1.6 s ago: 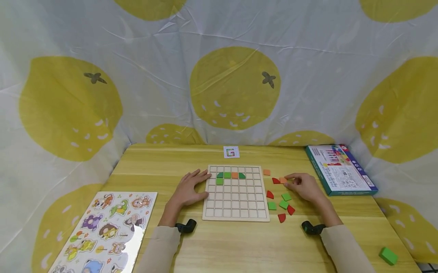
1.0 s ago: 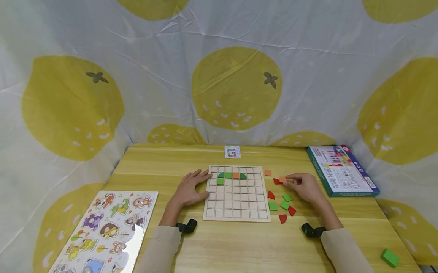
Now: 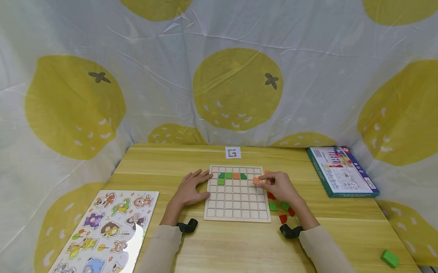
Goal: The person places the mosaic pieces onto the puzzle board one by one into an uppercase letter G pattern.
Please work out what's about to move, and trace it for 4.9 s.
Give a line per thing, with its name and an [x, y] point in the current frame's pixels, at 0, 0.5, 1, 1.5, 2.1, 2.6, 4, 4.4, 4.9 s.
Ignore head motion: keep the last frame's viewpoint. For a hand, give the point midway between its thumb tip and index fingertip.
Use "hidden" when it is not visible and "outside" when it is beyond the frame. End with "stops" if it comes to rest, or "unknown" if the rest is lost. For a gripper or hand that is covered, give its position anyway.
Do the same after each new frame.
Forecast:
orange square tile: [257, 181] [237, 185] [224, 187] stops
right hand: [254, 184] [235, 187] [221, 188] [217, 188] [217, 189] [229, 187] [286, 195] stops

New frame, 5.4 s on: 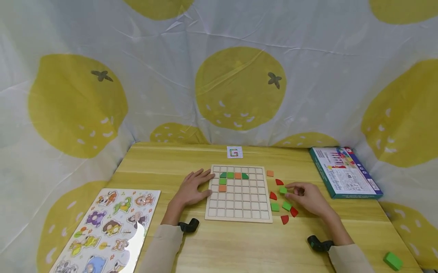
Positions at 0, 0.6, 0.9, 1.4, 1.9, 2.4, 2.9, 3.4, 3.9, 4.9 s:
light green square tile: [283, 190] [264, 188] [253, 189] [233, 192] [223, 194] stops
right hand: [281, 193] [262, 191] [251, 192] [231, 194] [221, 195] [219, 195] [223, 193] [246, 188] [265, 191] [270, 196]

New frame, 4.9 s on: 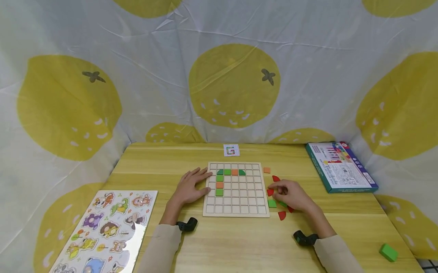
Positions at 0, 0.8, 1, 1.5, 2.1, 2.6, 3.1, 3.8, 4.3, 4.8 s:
red quarter-circle tile: [270, 193] [270, 194] [270, 193] [271, 194] [271, 196] [265, 189] [249, 189] [226, 195] [218, 197] [219, 197]
right hand: [267, 193] [266, 195] [268, 195] [270, 197] [268, 198] [263, 193] [246, 192] [223, 199] [215, 200] [215, 200]

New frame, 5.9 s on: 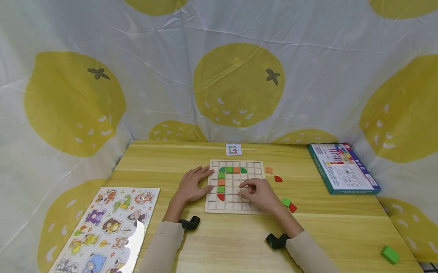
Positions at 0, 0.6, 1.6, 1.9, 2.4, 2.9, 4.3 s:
light green square tile: [274, 206] [274, 206] [274, 204] [274, 201] [270, 192] [257, 190] [231, 196]
right hand: [235, 192] [259, 194] [271, 206] [272, 203] [267, 195] [254, 193] [226, 199]

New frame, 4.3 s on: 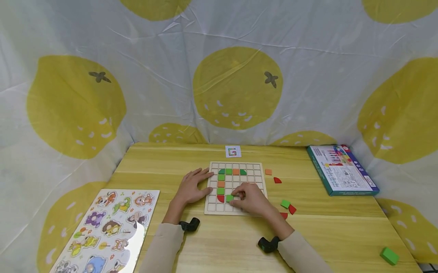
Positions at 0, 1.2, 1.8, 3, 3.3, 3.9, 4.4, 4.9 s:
orange square tile: [268, 171] [268, 171] [268, 171] [269, 173] [270, 174] [268, 178] [258, 184] [246, 193]
right hand: [226, 201] [237, 192] [261, 180] [265, 174] [267, 175] [265, 181] [255, 186] [243, 194]

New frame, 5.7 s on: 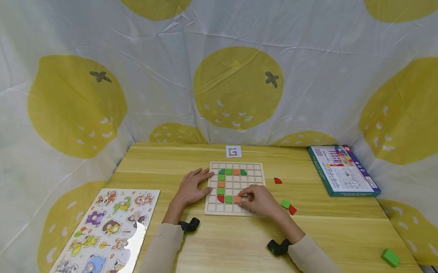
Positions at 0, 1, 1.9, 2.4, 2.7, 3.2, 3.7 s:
right hand: [234, 201] [238, 198] [266, 185] [279, 184] [276, 187] [272, 180] [268, 183]

